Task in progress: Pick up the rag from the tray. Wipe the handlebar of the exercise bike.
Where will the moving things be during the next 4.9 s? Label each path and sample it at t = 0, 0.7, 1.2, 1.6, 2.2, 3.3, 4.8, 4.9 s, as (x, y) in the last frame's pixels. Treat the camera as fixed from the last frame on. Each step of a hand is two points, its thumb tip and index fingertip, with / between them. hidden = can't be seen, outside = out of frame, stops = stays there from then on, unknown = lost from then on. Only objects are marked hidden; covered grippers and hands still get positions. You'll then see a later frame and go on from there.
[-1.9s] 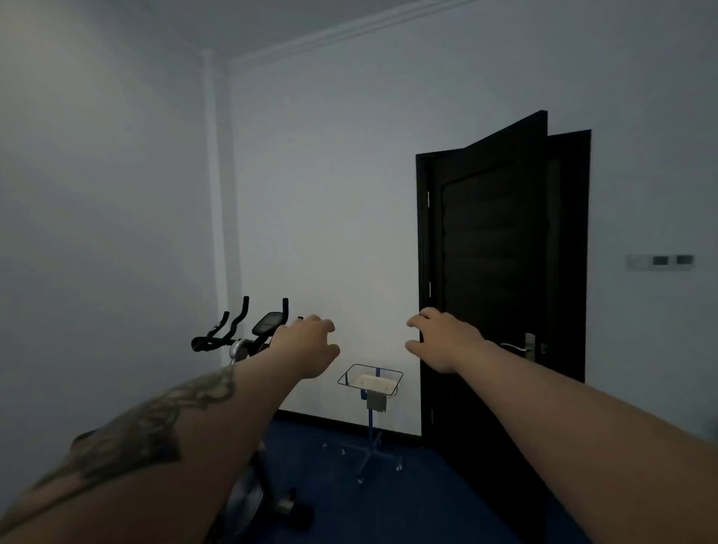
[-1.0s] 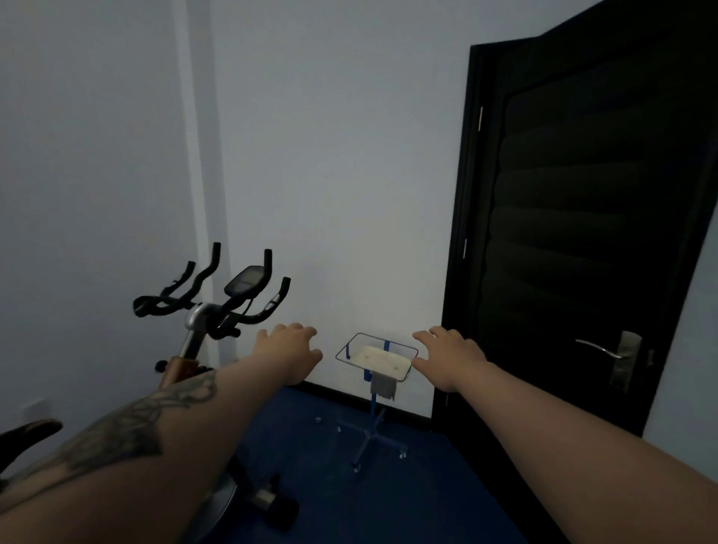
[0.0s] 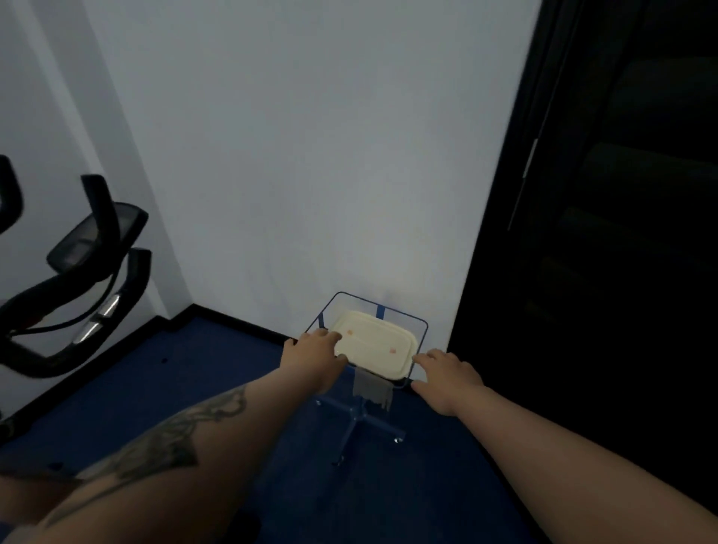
grey cloth rag: (372, 388) (372, 388) (372, 388) (371, 386) (368, 344) outside hidden hidden
left hand: (345, 351)/(340, 332) (347, 360)/(349, 349) (349, 377)/(352, 360) (342, 385)/(345, 368) (326, 338)/(325, 320) outside unknown
right hand: (409, 376)/(412, 349) (385, 366)/(386, 358) (379, 380)/(381, 380) (391, 382)/(387, 385) (376, 328)/(375, 329) outside unknown

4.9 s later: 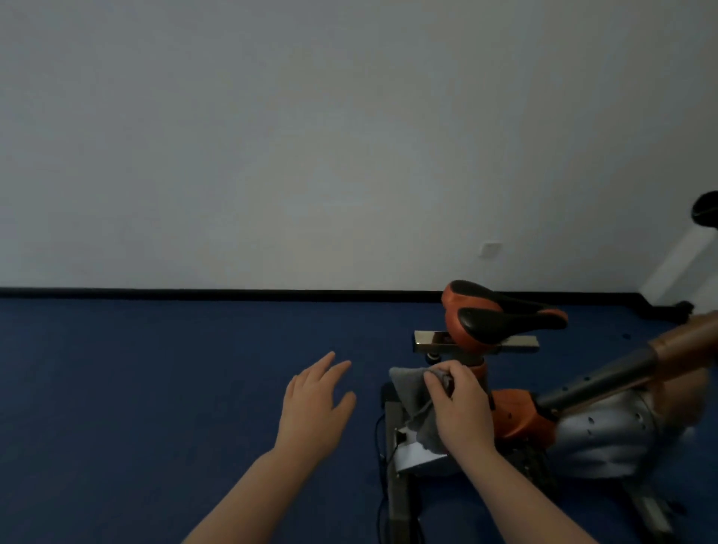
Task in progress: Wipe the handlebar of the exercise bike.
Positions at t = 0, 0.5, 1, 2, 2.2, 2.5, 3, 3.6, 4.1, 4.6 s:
grey cloth rag: (418, 400) (396, 340) (412, 296) (468, 266) (470, 255) (472, 237) (470, 194) (546, 211) (640, 207) outside
left hand: (352, 386)/(346, 352) (360, 316)/(367, 292) (394, 270)/(404, 252) (469, 255)/(493, 248) (473, 248)/(495, 243) (474, 234)/(495, 229) (470, 193)/(487, 190) (549, 201)/(568, 200) (645, 198)/(672, 197) outside
right hand: (430, 371)/(429, 378) (414, 312)/(412, 317) (430, 274)/(426, 281) (505, 258)/(496, 258) (506, 246)/(499, 247) (504, 228)/(497, 231) (495, 190)/(490, 190) (576, 209)/(572, 211) (678, 205)/(673, 208) outside

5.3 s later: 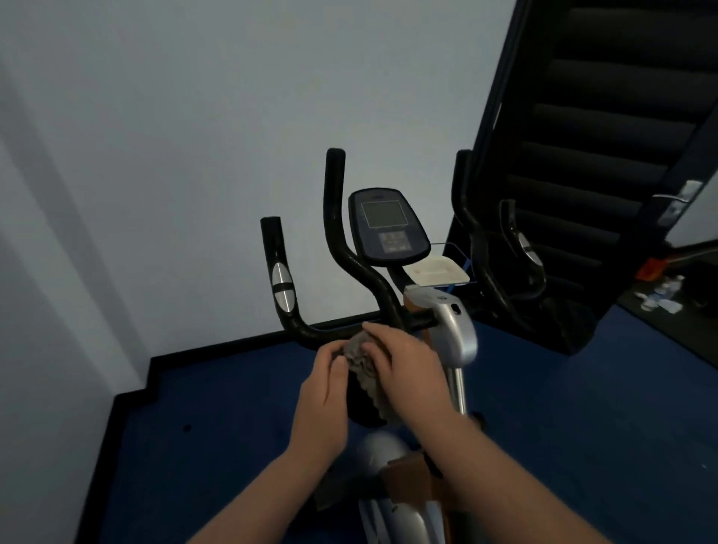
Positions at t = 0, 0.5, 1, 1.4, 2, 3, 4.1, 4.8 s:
grey cloth rag: (368, 370) (369, 374) (372, 376) (378, 384) (382, 373) (385, 380) (379, 351) (397, 383)
left hand: (341, 357)/(359, 348) (341, 355)/(356, 347) (342, 357)/(359, 351) (342, 359)/(358, 352) (341, 359)/(365, 349) (330, 364)/(358, 354) (347, 336)/(360, 349) (340, 337)/(358, 348)
right hand: (368, 338)/(361, 316) (377, 374)/(378, 341) (375, 336)/(381, 340) (381, 340)/(388, 348) (381, 338)/(390, 329) (353, 384)/(345, 369) (395, 350)/(389, 331) (400, 363)/(394, 379)

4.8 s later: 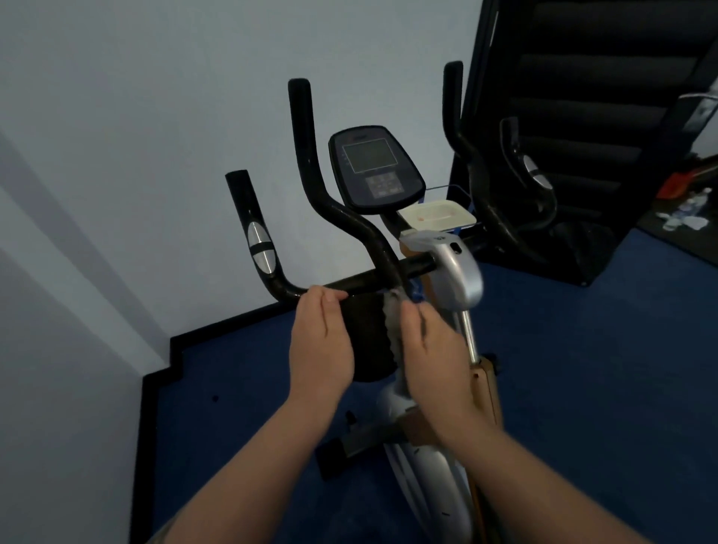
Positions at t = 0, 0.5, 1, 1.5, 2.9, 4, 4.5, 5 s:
grey cloth rag: (395, 331) (401, 349) (393, 297) (383, 308) (368, 307) stops
left hand: (326, 291)/(349, 300) (327, 290)/(349, 299) (327, 290)/(348, 297) (327, 292)/(348, 296) (326, 295)/(348, 300) (327, 304)/(349, 305) stops
right hand: (395, 309)/(391, 328) (409, 327)/(403, 353) (379, 305)/(391, 284) (391, 310)/(392, 321) (373, 280)/(380, 276) (377, 284)/(375, 286) stops

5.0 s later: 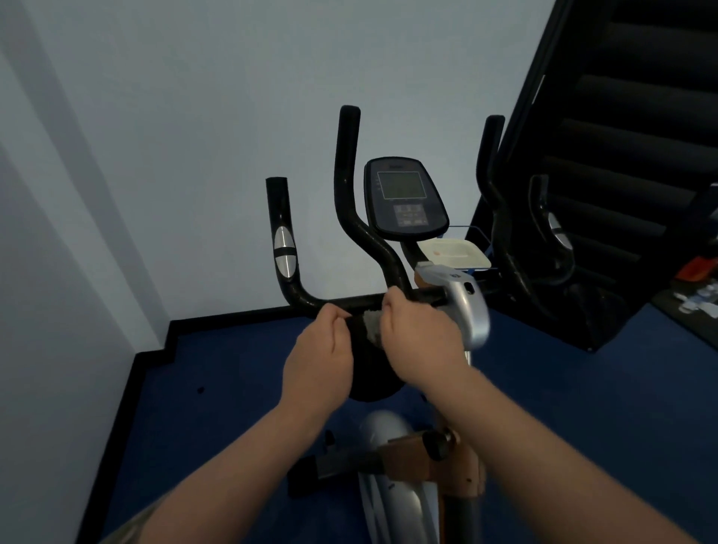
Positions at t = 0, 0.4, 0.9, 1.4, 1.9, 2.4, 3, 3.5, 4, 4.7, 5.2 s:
grey cloth rag: (374, 326) (379, 329) (413, 309) (400, 323) (415, 278) (369, 337) (366, 338) (359, 332) (374, 335) (384, 333) (390, 354)
left hand: (337, 318)/(354, 329) (340, 318)/(358, 330) (337, 314)/(355, 326) (371, 321)/(369, 276) (387, 275)/(381, 266) (336, 305)/(348, 304) (331, 306)/(346, 315) (335, 310)/(345, 335) (333, 309)/(343, 335) (350, 311)/(351, 334) (349, 310)/(352, 332)
right hand: (386, 302)/(387, 308) (389, 308)/(391, 312) (417, 279)/(425, 298) (398, 287)/(386, 299) (423, 263)/(449, 254) (374, 294)/(379, 309) (381, 311)/(384, 314) (365, 308)/(369, 308) (390, 301)/(391, 321) (387, 321)/(400, 336) (399, 343)/(395, 356)

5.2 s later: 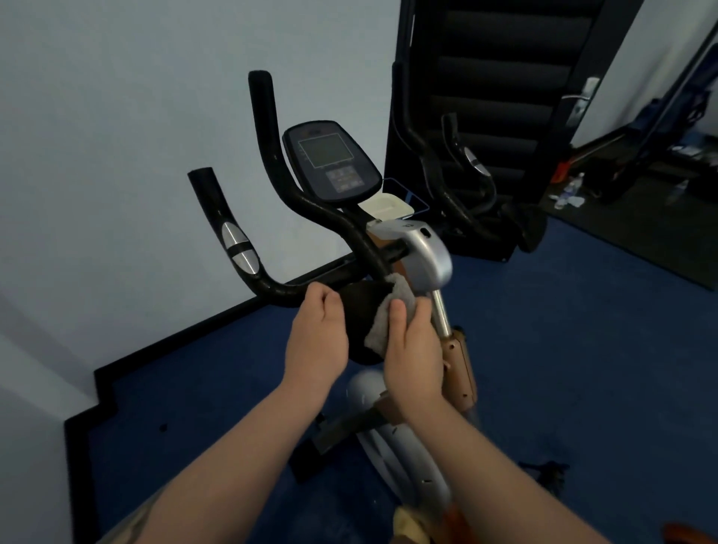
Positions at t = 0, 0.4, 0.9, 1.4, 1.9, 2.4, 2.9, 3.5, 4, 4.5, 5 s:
grey cloth rag: (388, 314) (390, 312) (396, 288) (343, 297) (350, 280) (348, 265) (325, 270) (376, 276) (358, 296) (363, 302) (354, 297)
left hand: (333, 286)/(344, 307) (331, 287)/(341, 308) (328, 290)/(345, 310) (288, 303)/(328, 299) (290, 295)/(332, 297) (308, 274)/(345, 288) (316, 279)/(339, 297) (320, 278)/(341, 294) (318, 278)/(341, 292) (318, 281)/(340, 296) (316, 282)/(337, 302)
right hand: (397, 301)/(391, 314) (382, 307)/(392, 305) (395, 280)/(405, 277) (359, 311)/(350, 300) (368, 285)/(345, 269) (349, 253)/(335, 250) (332, 268)/(335, 273) (396, 268)/(389, 276) (368, 279)/(361, 276) (372, 287)/(381, 287) (363, 271)/(374, 282)

